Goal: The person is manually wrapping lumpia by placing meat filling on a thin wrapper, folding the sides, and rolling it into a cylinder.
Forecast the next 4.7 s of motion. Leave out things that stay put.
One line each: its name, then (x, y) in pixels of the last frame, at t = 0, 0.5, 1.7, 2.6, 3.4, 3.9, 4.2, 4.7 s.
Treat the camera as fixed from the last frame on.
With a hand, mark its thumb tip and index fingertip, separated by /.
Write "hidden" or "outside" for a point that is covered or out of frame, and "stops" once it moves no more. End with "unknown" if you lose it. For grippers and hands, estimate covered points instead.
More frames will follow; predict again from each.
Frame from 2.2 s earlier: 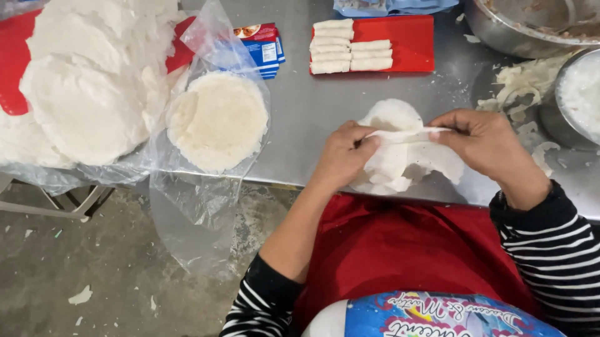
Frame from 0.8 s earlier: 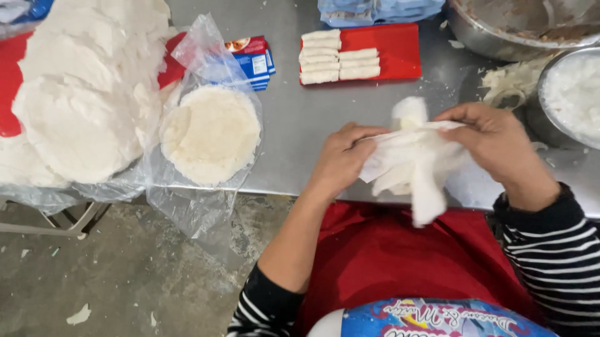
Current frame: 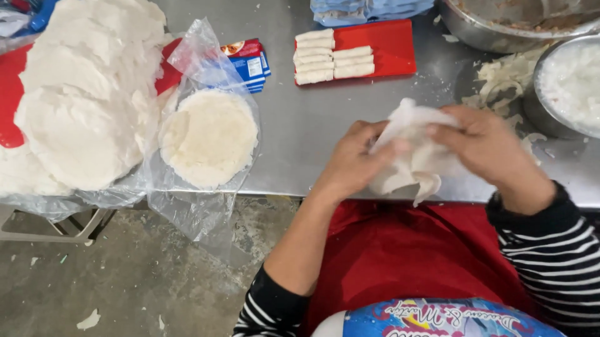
thin round lumpia wrapper: (414, 140) (417, 152) (409, 174) (397, 147) stops
metal fork: hidden hidden (597, 10) (597, 10) (597, 10) (597, 10) (597, 10) (575, 1)
left hand: (400, 146)/(403, 134) (395, 130)/(400, 124) (375, 141)/(380, 133) (369, 176)/(355, 176) (363, 171)/(354, 171) (365, 168)/(357, 171) (368, 168)/(360, 167) (404, 89)/(395, 63)
right hand: (430, 132)/(420, 130) (439, 122)/(433, 119) (457, 129)/(449, 123) (584, 109)/(592, 98) (442, 157)/(454, 118) (416, 163)/(425, 120) (376, 176)/(374, 125) outside

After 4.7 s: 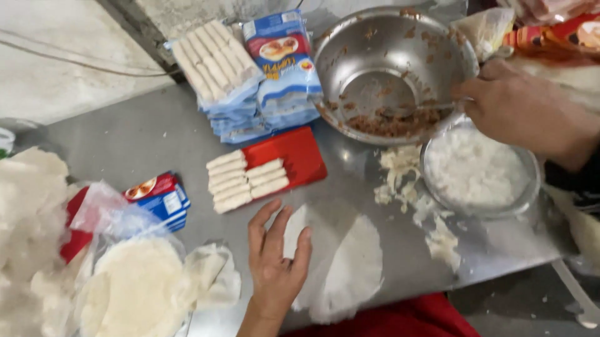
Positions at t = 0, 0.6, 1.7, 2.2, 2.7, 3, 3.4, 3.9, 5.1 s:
thin round lumpia wrapper: (336, 257) (336, 257) (336, 257) (336, 257) (330, 239) (324, 217) (322, 233) (316, 234) (333, 268)
metal fork: (427, 108) (447, 72) (353, 256) (364, 254) hidden hidden hidden hidden hidden
left hand: (306, 232)/(289, 210) (376, 138)/(353, 129) (339, 294)/(311, 261) (341, 323)/(319, 283) (305, 269)/(302, 265) (319, 253)/(316, 239) (308, 262)/(299, 261) (302, 274)/(304, 263) (350, 312)/(347, 297)
right hand: (461, 105)/(446, 99) (471, 57)/(473, 62) (404, 236)/(375, 232) (404, 244)/(383, 238) unknown

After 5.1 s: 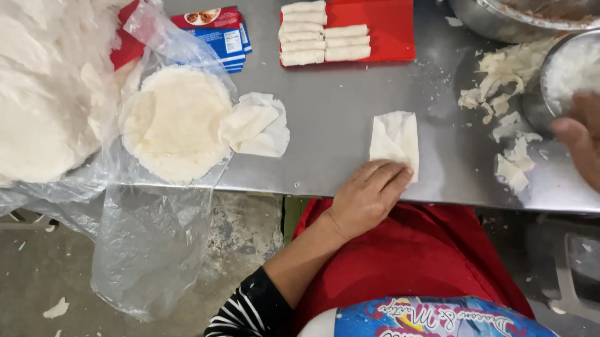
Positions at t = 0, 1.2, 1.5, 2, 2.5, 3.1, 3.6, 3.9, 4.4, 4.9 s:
thin round lumpia wrapper: (395, 145) (393, 145) (395, 142) (396, 137) (398, 130) (406, 127) (402, 109) (395, 93) (372, 54) (349, 36)
left hand: (406, 183)/(410, 167) (410, 204)/(401, 165) (407, 212)/(399, 150) (389, 162)/(382, 161) (394, 157)/(396, 142) (395, 131)/(390, 109) (409, 129)/(391, 77) (379, 101)/(389, 80) (371, 65)/(371, 47) (328, 39)/(343, 34)
right hand: (551, 119)/(574, 107) (420, 157)/(416, 124) (409, 174)/(407, 174) (402, 166)/(400, 152) (403, 149)/(403, 146) (411, 126)/(419, 126) (411, 87)/(418, 87) (403, 103)/(394, 91) (391, 75)/(383, 49) (366, 64)/(361, 28)

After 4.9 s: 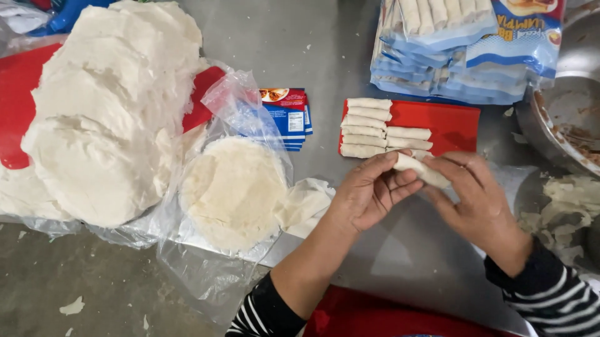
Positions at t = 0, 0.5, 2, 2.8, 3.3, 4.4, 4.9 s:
thin round lumpia wrapper: (420, 169) (420, 114) (407, 124) stops
thin round lumpia wrapper: (306, 206) (306, 206) (306, 206) (410, 272) outside (451, 255) (449, 251)
left hand: (396, 157)/(409, 151) (387, 113)/(379, 87) (413, 157)/(414, 127) (385, 260)/(393, 257) outside (418, 256)/(424, 231) (465, 305)/(464, 288)
right hand: (429, 185)/(430, 157) (433, 116)/(424, 105) (426, 120)/(424, 116) (432, 290)/(431, 237) outside/(525, 334) (481, 288)/(484, 268) outside

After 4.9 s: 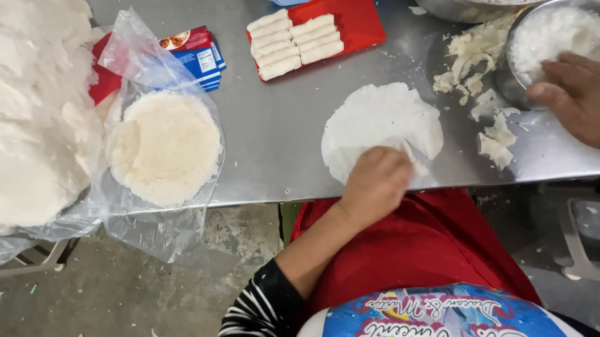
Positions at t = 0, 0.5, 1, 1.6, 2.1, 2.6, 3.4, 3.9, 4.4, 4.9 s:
thin round lumpia wrapper: (382, 133) (386, 138) (386, 138) (386, 138) (386, 138) (386, 138) (386, 138) (386, 138) (397, 117) (380, 112)
metal fork: hidden hidden hidden hidden outside outside (421, 134) hidden hidden hidden
portion of brown meat filling: hidden hidden hidden hidden hidden outside (385, 153) (394, 154) hidden hidden
left hand: (408, 175)/(404, 161) (426, 223)/(427, 165) (365, 214)/(360, 178) (422, 183)/(384, 197) (499, 9)/outside (501, 24)/outside (385, 181)/(371, 133) (383, 204)/(376, 160) (375, 122)/(369, 114) (369, 141)/(362, 139)

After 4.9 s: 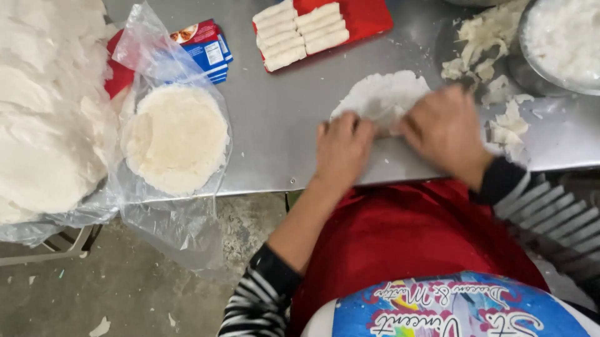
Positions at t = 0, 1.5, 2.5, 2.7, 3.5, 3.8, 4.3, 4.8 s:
thin round lumpia wrapper: (384, 105) (369, 133) (380, 127) (379, 125) (380, 127) (386, 123) stops
left hand: (373, 134)/(365, 132) (346, 165)/(350, 151) (405, 167)/(398, 144) (403, 165)/(396, 144) (409, 173)/(394, 142) (412, 186)/(393, 133) (385, 146)/(387, 137) (387, 143)/(389, 135)
right hand: (395, 124)/(408, 119) (399, 151)/(382, 143) (405, 137)/(383, 94) (405, 148)/(376, 104) (413, 144)/(397, 114) (408, 158)/(406, 149) (403, 148)/(409, 121) (399, 142)/(401, 133)

